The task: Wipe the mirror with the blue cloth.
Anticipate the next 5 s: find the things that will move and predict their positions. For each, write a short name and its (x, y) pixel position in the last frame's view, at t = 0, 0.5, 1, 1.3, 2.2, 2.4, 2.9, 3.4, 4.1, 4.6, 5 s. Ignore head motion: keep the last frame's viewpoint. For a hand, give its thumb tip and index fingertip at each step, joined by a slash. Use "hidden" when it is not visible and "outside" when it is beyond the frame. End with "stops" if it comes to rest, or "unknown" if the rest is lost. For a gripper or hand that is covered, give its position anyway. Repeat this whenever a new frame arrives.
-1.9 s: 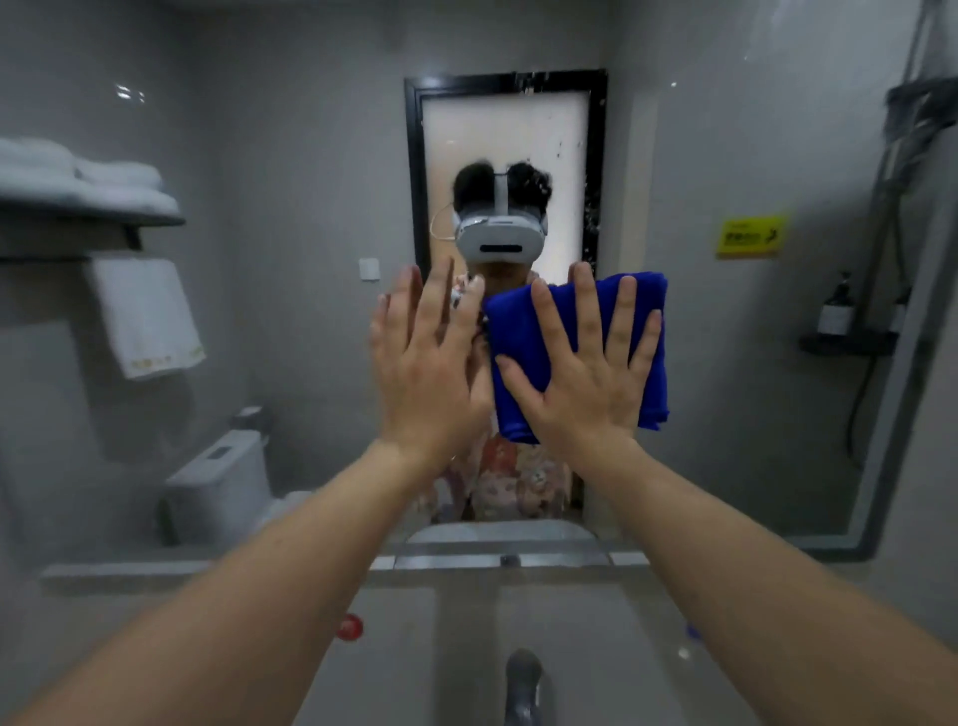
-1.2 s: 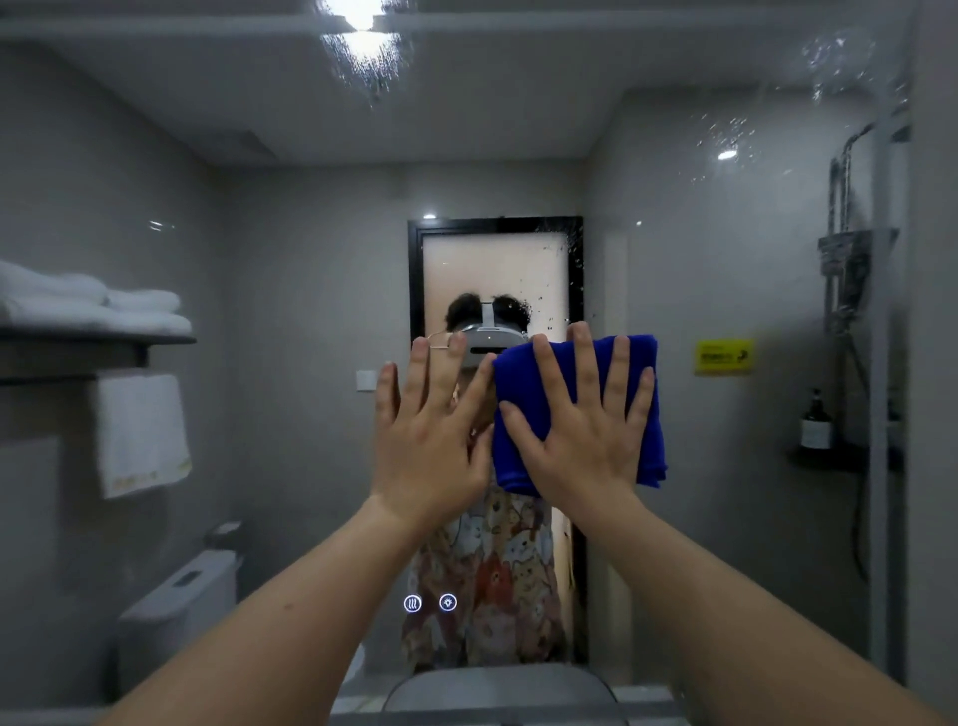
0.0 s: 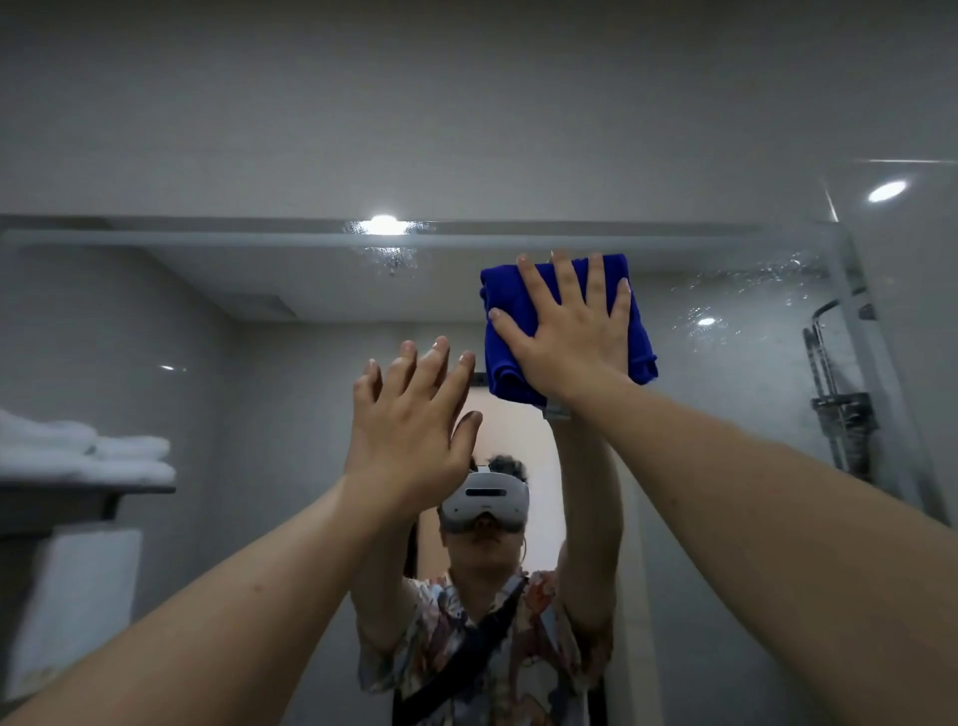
blue cloth: (564, 328) (561, 282) (605, 277) (634, 283) (704, 317) (714, 343) (735, 450) (760, 584) outside outside outside
left hand: (473, 412)/(459, 356) (503, 359)/(487, 331) (530, 334)/(521, 298) (578, 353)/(556, 314) (614, 369)/(607, 314) (635, 386)/(617, 333) (647, 491)/(625, 421) (657, 633)/(636, 545) outside/(666, 713) outside outside
right hand: (500, 310)/(531, 254) (498, 261)/(528, 209) (546, 256)/(575, 204) (575, 264)/(603, 210) (648, 297)/(675, 244) (655, 324)/(681, 269) (661, 436)/(695, 369) (675, 576)/(711, 493) outside/(732, 627) outside outside

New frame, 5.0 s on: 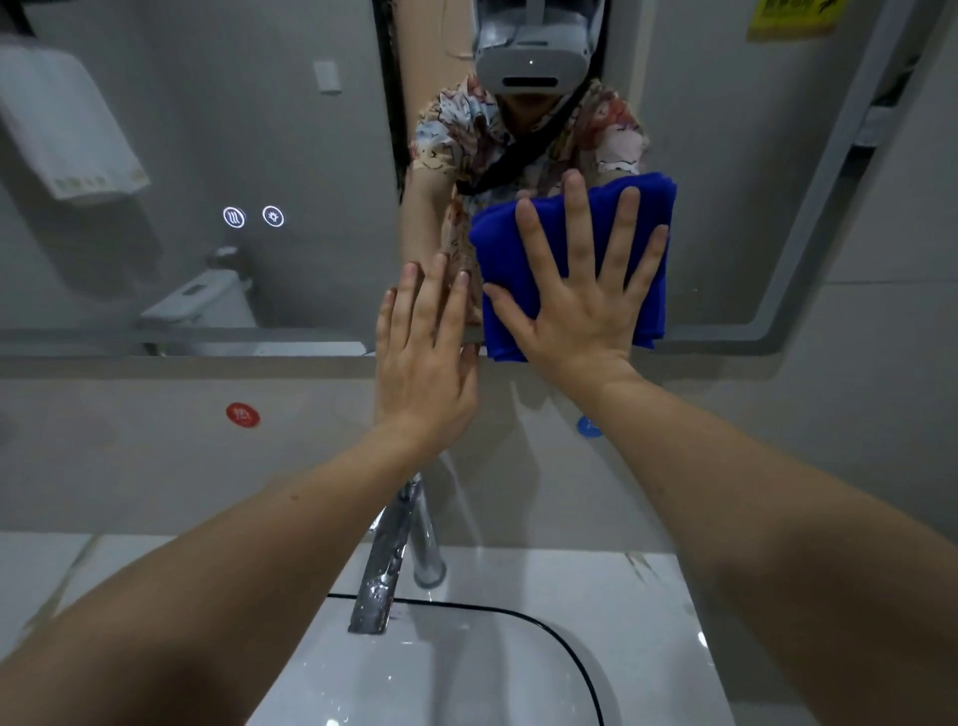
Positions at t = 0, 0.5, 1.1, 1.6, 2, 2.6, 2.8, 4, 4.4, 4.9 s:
blue cloth: (573, 269) (590, 337) (668, 340) (722, 344) (730, 310) (785, 175) (816, 85) outside hidden hidden
left hand: (463, 340)/(451, 268) (485, 379)/(489, 323) (552, 356)/(557, 294) (611, 329)/(604, 263) (625, 304)/(631, 228) (658, 156)/(679, 29) (696, 46)/outside unknown
right hand: (495, 274)/(538, 200) (523, 357)/(549, 288) (612, 359)/(628, 295) (659, 352)/(705, 286) (655, 304)/(715, 235) (694, 165)/(772, 61) (713, 83)/outside unknown

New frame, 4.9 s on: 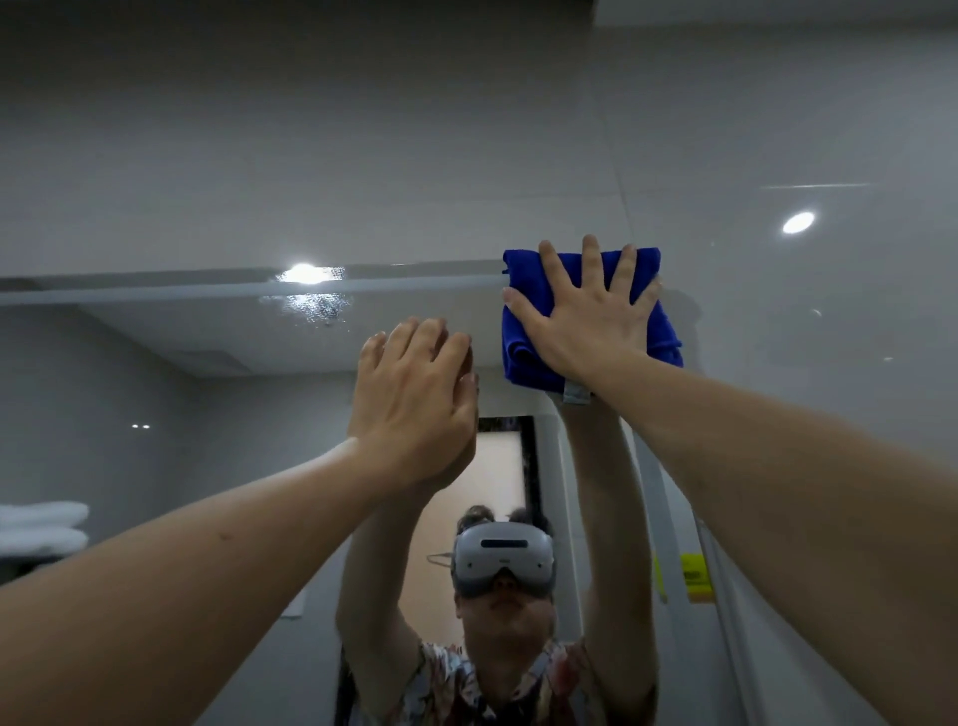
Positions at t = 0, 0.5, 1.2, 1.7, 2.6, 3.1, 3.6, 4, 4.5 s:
blue cloth: (587, 319) (478, 325) (266, 342) (206, 336) (30, 342) outside outside outside outside
left hand: (470, 374)/(459, 346) (273, 356)/(278, 316) (25, 394)/(60, 340) outside outside outside outside outside outside
right hand: (511, 289)/(553, 238) (394, 293)/(451, 243) (162, 314)/(259, 258) (104, 313)/(202, 256) outside/(23, 260) outside outside outside outside

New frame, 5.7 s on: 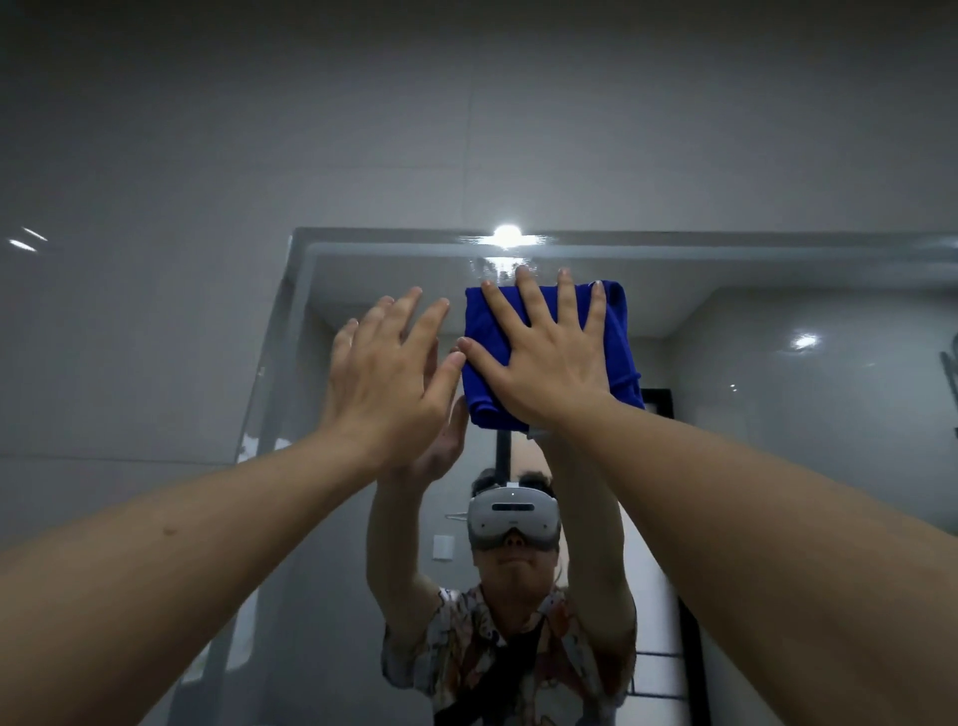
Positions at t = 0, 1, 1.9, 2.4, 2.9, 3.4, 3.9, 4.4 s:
blue cloth: (549, 355) (787, 376) outside outside outside outside outside outside
left hand: (456, 351)/(438, 298) (781, 387)/(724, 329) outside outside outside outside outside (898, 575)/(825, 499)
right hand: (464, 338)/(492, 274) (712, 361)/(711, 293) outside outside outside outside outside (939, 575)/(945, 487)

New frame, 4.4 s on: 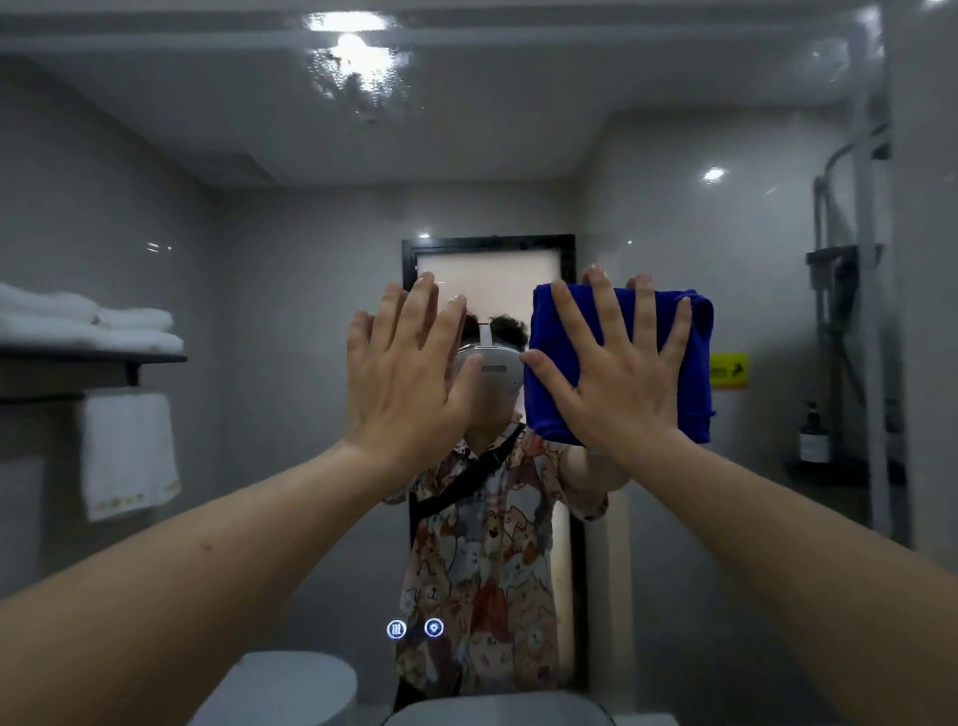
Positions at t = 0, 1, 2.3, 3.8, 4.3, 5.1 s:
blue cloth: (618, 364) (305, 385) outside outside (46, 534) (250, 543)
left hand: (476, 354)/(452, 299) (127, 373)/(117, 316) outside outside outside (82, 633)/(98, 548)
right hand: (532, 354)/(566, 282) (213, 375)/(262, 301) outside outside outside/(15, 455) (173, 551)/(196, 471)

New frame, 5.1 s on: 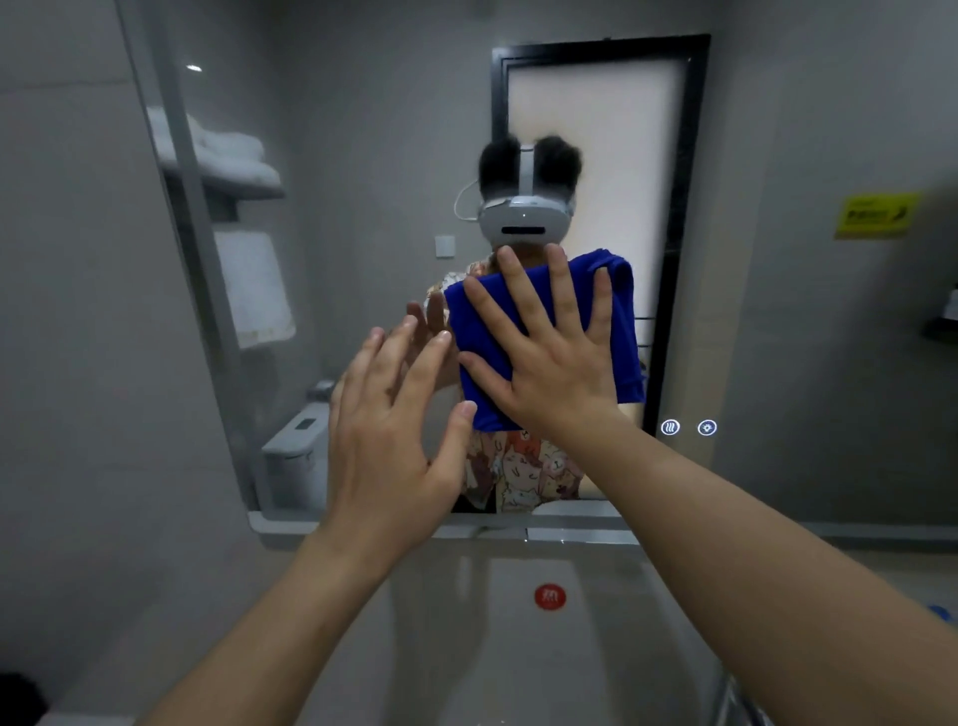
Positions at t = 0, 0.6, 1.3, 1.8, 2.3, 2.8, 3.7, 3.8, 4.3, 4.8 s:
blue cloth: (545, 343) (608, 331) (879, 346) outside outside outside outside outside (842, 454) (749, 450)
left hand: (466, 402)/(441, 332) (534, 405)/(510, 335) (841, 428)/(803, 354) outside outside outside (897, 526)/(866, 458) (874, 526)/(843, 455) (749, 521)/(723, 452) (654, 510)/(627, 445)
right hand: (469, 348)/(482, 271) (532, 333)/(552, 257) (789, 346)/(820, 268) outside outside outside (894, 444)/outside (859, 447)/(922, 390) (743, 439)/(800, 382) (648, 434)/(694, 378)

